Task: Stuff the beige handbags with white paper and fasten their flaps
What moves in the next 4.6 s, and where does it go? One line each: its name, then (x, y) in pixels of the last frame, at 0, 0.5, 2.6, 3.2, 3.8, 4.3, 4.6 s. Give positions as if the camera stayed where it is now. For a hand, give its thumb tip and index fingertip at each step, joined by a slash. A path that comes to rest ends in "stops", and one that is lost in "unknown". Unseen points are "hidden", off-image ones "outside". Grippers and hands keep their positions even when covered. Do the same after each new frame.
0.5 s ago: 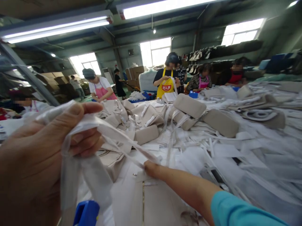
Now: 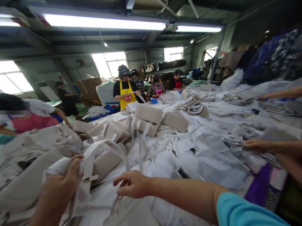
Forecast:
beige handbag with buckle straps: (134, 215) (134, 215) (134, 215) (134, 215) outside outside outside
long shoulder strap in white wrapping: (90, 160) (97, 174) (89, 190) stops
large white paper sheet: hidden hidden (140, 173) outside outside outside outside
left hand: (82, 159)/(83, 159) (103, 187)/(103, 189) unknown
right hand: (118, 197)/(113, 186) (167, 139)/(164, 137) (143, 206)/(145, 203) outside outside outside outside

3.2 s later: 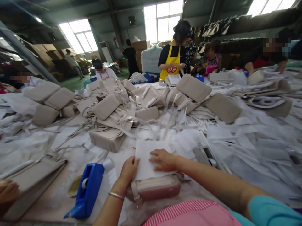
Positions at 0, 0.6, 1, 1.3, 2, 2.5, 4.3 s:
beige handbag with buckle straps: (155, 183) (157, 186) (156, 187) (152, 192) (153, 188) (153, 186) (154, 166)
left hand: (137, 158)/(138, 158) (129, 197)/(140, 187) (130, 198)/(137, 194) (134, 177)/(135, 181) (140, 172)/(138, 171) (137, 169)/(137, 169) (176, 162)/(171, 170)
right hand: (155, 171)/(149, 161) (155, 186)/(147, 169) (148, 181)/(149, 181) (146, 187)/(149, 189) (188, 192)/(180, 177) (168, 165)/(170, 170) (173, 179)/(178, 180)

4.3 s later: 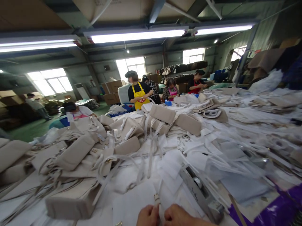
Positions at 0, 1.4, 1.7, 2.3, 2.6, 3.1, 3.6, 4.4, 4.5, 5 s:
beige handbag with buckle straps: (142, 217) outside (144, 223) (144, 225) outside outside outside (143, 211) (142, 210) (138, 216)
small white wrapping paper: hidden hidden hidden hidden hidden hidden hidden hidden (172, 167) (165, 167)
left hand: (162, 200)/(160, 213) (155, 188)/(160, 194) (156, 188)/(159, 193) (155, 190)/(157, 194) (155, 190)/(157, 194) (154, 196)/(156, 198) (154, 199)/(156, 201) (155, 193)/(157, 196) (155, 192)/(157, 197) (153, 190)/(156, 196)
right hand: outside (154, 186)/(158, 192) (171, 197)/(171, 203) (177, 206)/(177, 212) (186, 211)/(184, 216) (177, 209)/(186, 218) (165, 212)/(171, 219) (178, 187)/(183, 195) (180, 174)/(181, 178) (174, 171)/(170, 167)

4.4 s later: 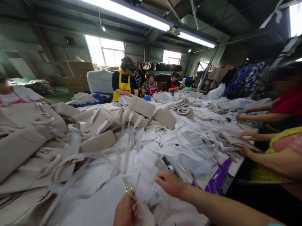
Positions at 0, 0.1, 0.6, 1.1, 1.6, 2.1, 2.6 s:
beige handbag with buckle straps: (118, 213) (117, 212) (112, 222) outside outside outside outside
small white wrapping paper: hidden (151, 161) (144, 161) (138, 183) (137, 196) stops
left hand: (133, 189)/(135, 193) (134, 189)/(135, 193) (131, 187)/(134, 192) (132, 188)/(135, 186) (133, 189)/(116, 182) (127, 186)/(134, 181) (134, 187)/(140, 190)
right hand: (156, 178)/(161, 185) (159, 166)/(159, 169) (152, 164)/(148, 161) (145, 185)/(138, 181) (138, 191)/(133, 193) (132, 184)/(136, 186) (134, 183)/(134, 185)

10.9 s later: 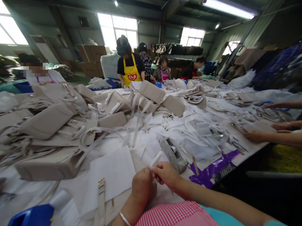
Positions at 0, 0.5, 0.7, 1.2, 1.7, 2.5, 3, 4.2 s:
beige handbag with buckle straps: (122, 198) (120, 196) (120, 196) (120, 197) (122, 195) (126, 198) (118, 195) (124, 191)
small white wrapping paper: (155, 161) (156, 160) (156, 160) (152, 159) (150, 159) (141, 166) (141, 166) (144, 158)
left hand: (149, 176)/(151, 174) (149, 178)/(151, 165) (149, 176)/(152, 174) (147, 170)/(149, 173) (148, 166)/(149, 174) (103, 187)/(100, 189) (104, 187)/(102, 197) (104, 186)/(102, 190)
right hand: (153, 169)/(155, 176) (153, 169)/(154, 175) (152, 169)/(153, 176) (153, 170)/(152, 168) (149, 168)/(153, 173) (150, 175)/(149, 179) (125, 200)/(121, 193) (143, 163)/(142, 156)

